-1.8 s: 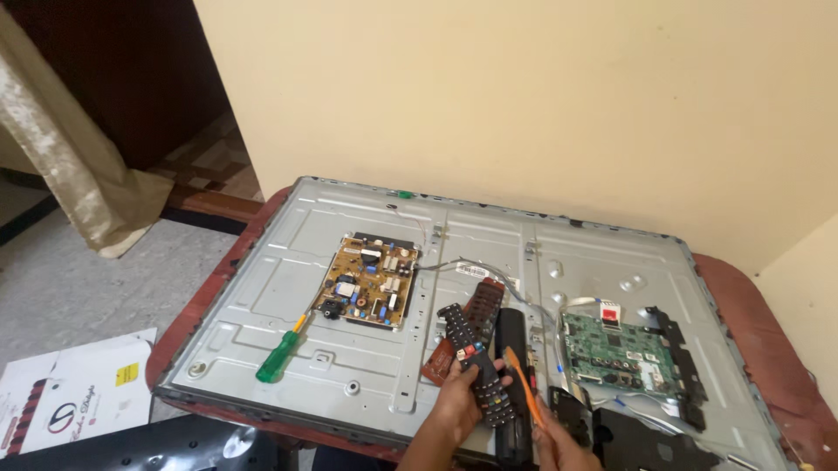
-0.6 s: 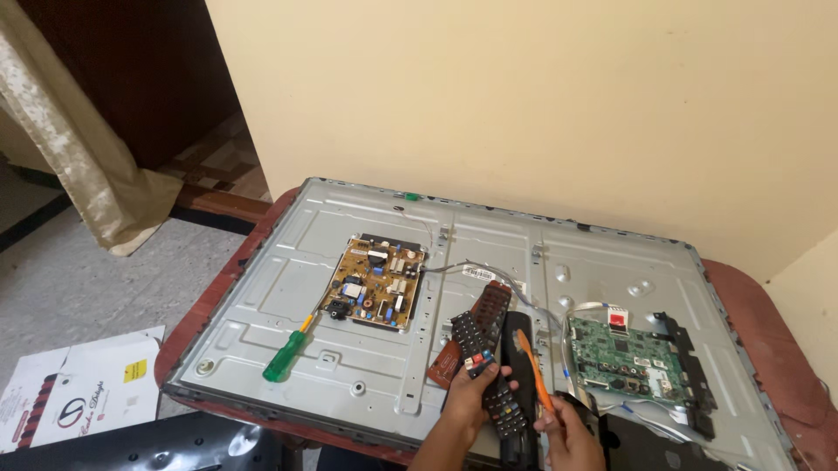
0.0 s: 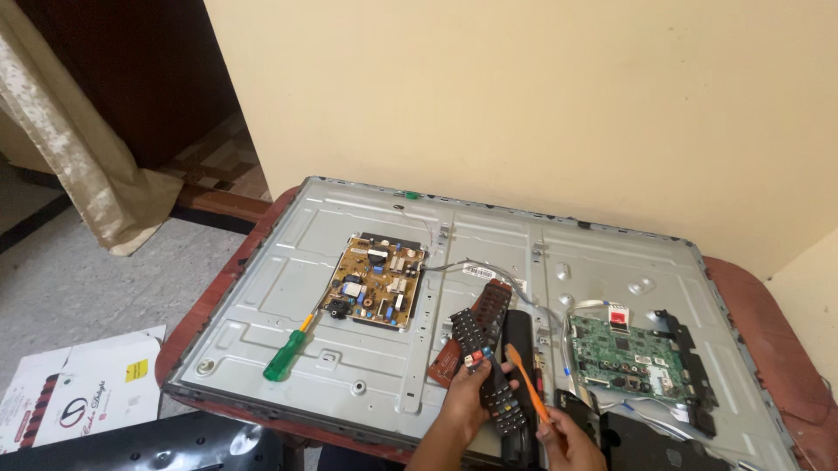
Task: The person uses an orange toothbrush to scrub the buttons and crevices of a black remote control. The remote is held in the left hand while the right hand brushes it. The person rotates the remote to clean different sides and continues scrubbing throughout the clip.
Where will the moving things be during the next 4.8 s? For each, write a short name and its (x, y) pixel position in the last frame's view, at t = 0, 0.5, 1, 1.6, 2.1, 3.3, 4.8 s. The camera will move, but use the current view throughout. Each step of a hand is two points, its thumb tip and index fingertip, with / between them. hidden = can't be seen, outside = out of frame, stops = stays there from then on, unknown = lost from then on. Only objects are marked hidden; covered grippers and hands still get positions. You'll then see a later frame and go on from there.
orange toothbrush: (529, 385) (525, 389) (495, 363) (423, 401) (427, 404) (513, 354) (501, 383)
black remote control keypad: (487, 372) (485, 370) (479, 371) (455, 371) (453, 375) (473, 369) (484, 359)
left hand: (485, 360)/(496, 359) (476, 369)/(502, 364) (465, 368)/(492, 363) (454, 358)/(474, 369) (449, 360)/(472, 368) (490, 372)/(478, 349) (475, 367)/(495, 364)
right hand: (544, 424)/(547, 411) (543, 430)/(542, 410) (496, 391)/(507, 380) (468, 414)/(451, 385) (453, 427)/(451, 391) (518, 378)/(523, 360) (524, 419)/(510, 389)

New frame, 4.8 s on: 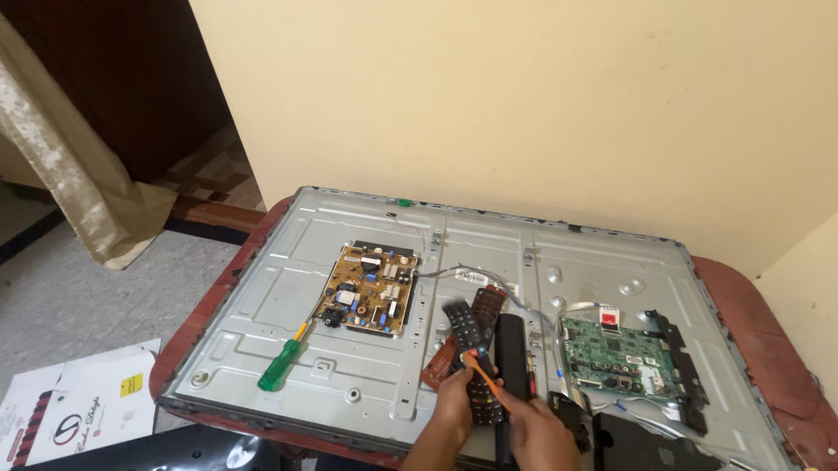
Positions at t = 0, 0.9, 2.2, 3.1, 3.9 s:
orange toothbrush: (492, 386) (516, 394) (526, 401) (487, 395) (500, 394)
right hand: (516, 421)/(501, 391) (560, 426)/(533, 398) (559, 424)/(543, 404) (509, 443)/(498, 409) (522, 441)/(511, 411)

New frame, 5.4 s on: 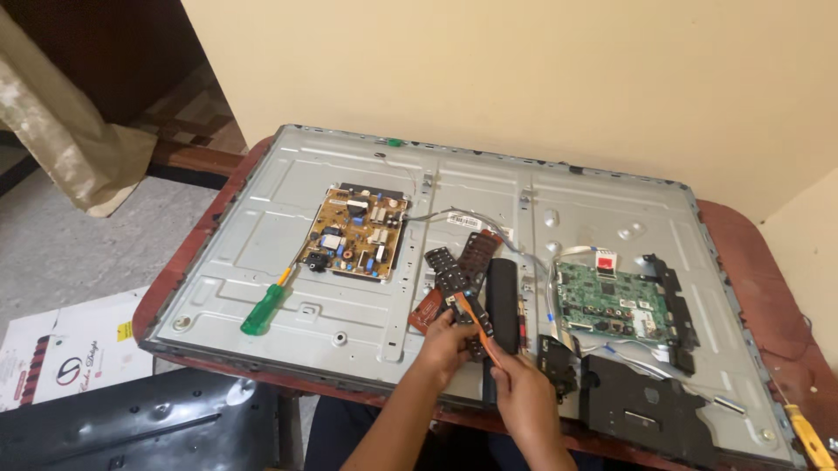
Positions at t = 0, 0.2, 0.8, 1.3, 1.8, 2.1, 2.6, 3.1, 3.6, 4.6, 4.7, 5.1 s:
orange toothbrush: (481, 331) (493, 346) (489, 358) (486, 353) (488, 344) (497, 340) (488, 361) (509, 335) (492, 332) (477, 336) (481, 344) (492, 345)
black remote control keypad: (460, 300) (457, 297) (457, 297) (457, 294) (458, 299) (460, 296) (461, 299) (461, 302) (464, 310) (460, 313) (462, 312) (469, 327)
left hand: (475, 325)/(474, 312) (468, 324)/(469, 310) (459, 315)/(468, 312) (457, 311)/(466, 309) (464, 315)/(476, 312) (462, 314)/(475, 311) (459, 314)/(473, 311) (469, 329)/(476, 314) (476, 332)/(485, 320) (460, 319)/(473, 310) (460, 322)/(468, 307) (463, 340)/(480, 319)
right hand: (497, 370)/(490, 341) (516, 391)/(506, 357) (510, 395)/(497, 364) (509, 395)/(494, 362) (512, 390)/(498, 353) (522, 383)/(504, 346) (517, 407)/(506, 376) (526, 385)/(517, 352) (505, 375)/(500, 341) (488, 382)/(484, 344) (493, 390)/(486, 352) (533, 382)/(511, 351)

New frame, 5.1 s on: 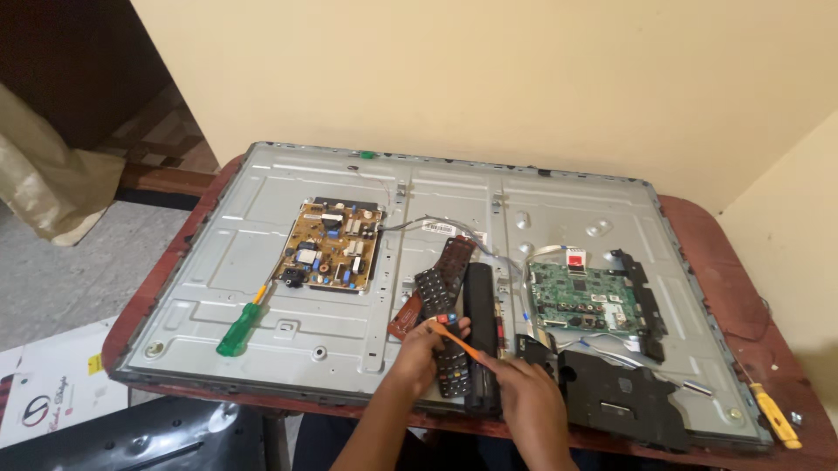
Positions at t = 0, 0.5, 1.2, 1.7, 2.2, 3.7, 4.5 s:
orange toothbrush: (467, 348) (467, 329) (498, 334) (486, 339) (495, 339) (470, 342) (498, 333)
left hand: (441, 345)/(456, 323) (449, 346)/(467, 326) (455, 332)/(462, 326) (461, 337)/(461, 332) (459, 337)/(468, 328) (453, 325)/(464, 323) (451, 328)/(463, 325)
right hand: (509, 381)/(485, 353) (511, 340)/(487, 329) (538, 348)/(518, 335) (521, 359)/(500, 341) (534, 358)/(512, 338) (504, 378)/(486, 349) (531, 351)/(516, 336)

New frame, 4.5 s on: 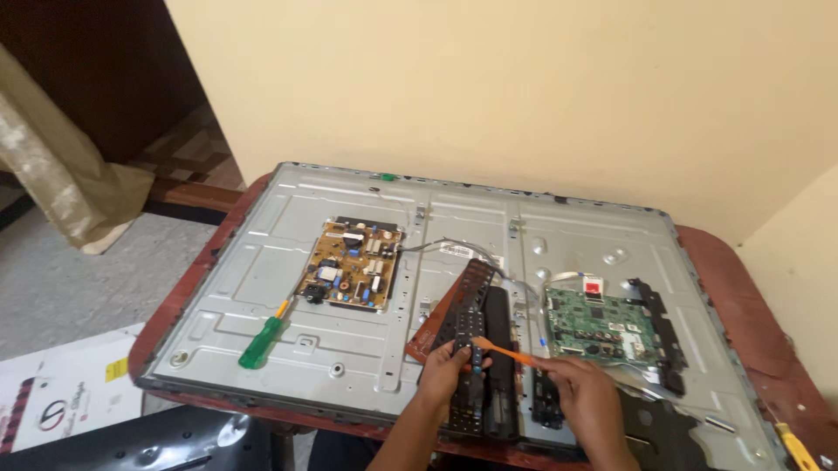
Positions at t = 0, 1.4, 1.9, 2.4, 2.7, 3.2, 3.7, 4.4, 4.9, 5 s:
orange toothbrush: (517, 356) (468, 376) (469, 375) (470, 376) (478, 368) (476, 362) (475, 369) (464, 349) stops
left hand: (468, 348)/(480, 346) (449, 343)/(474, 342) (450, 338)/(475, 340) (447, 338)/(471, 340) (451, 339)/(468, 336) stops
right hand: (550, 376)/(535, 359) (475, 423)/(471, 391) (479, 423)/(474, 392) (483, 426)/(475, 391) (488, 410)/(481, 381) (489, 410)/(483, 378) (485, 412)/(479, 378) (472, 389)/(470, 358) (474, 389)/(471, 360) (472, 381)/(467, 355)

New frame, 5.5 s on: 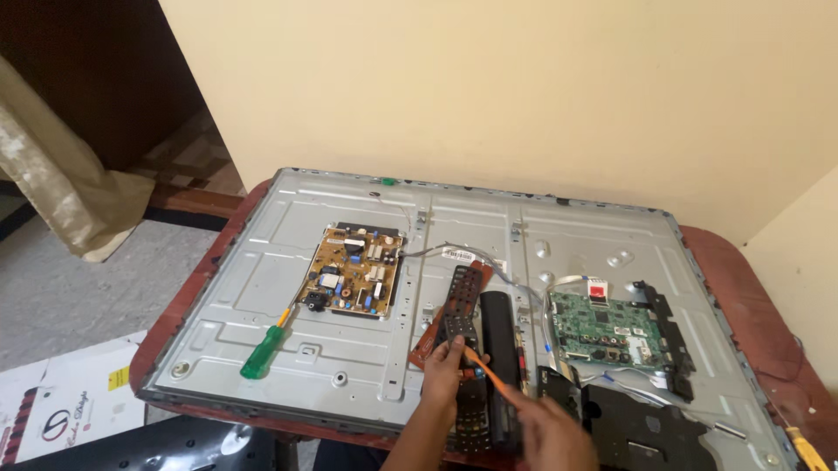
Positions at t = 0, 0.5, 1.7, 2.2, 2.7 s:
orange toothbrush: (499, 382) (543, 368) (501, 349) (501, 349) (514, 356)
left hand: (459, 337)/(467, 347) (464, 344)/(474, 342) (472, 351)/(482, 354) (474, 350)/(482, 353) (469, 343)/(480, 344)
right hand: (524, 416)/(508, 386) (561, 390)/(558, 374) (537, 357)/(529, 352) (534, 358)/(524, 352) (557, 380)/(544, 365)

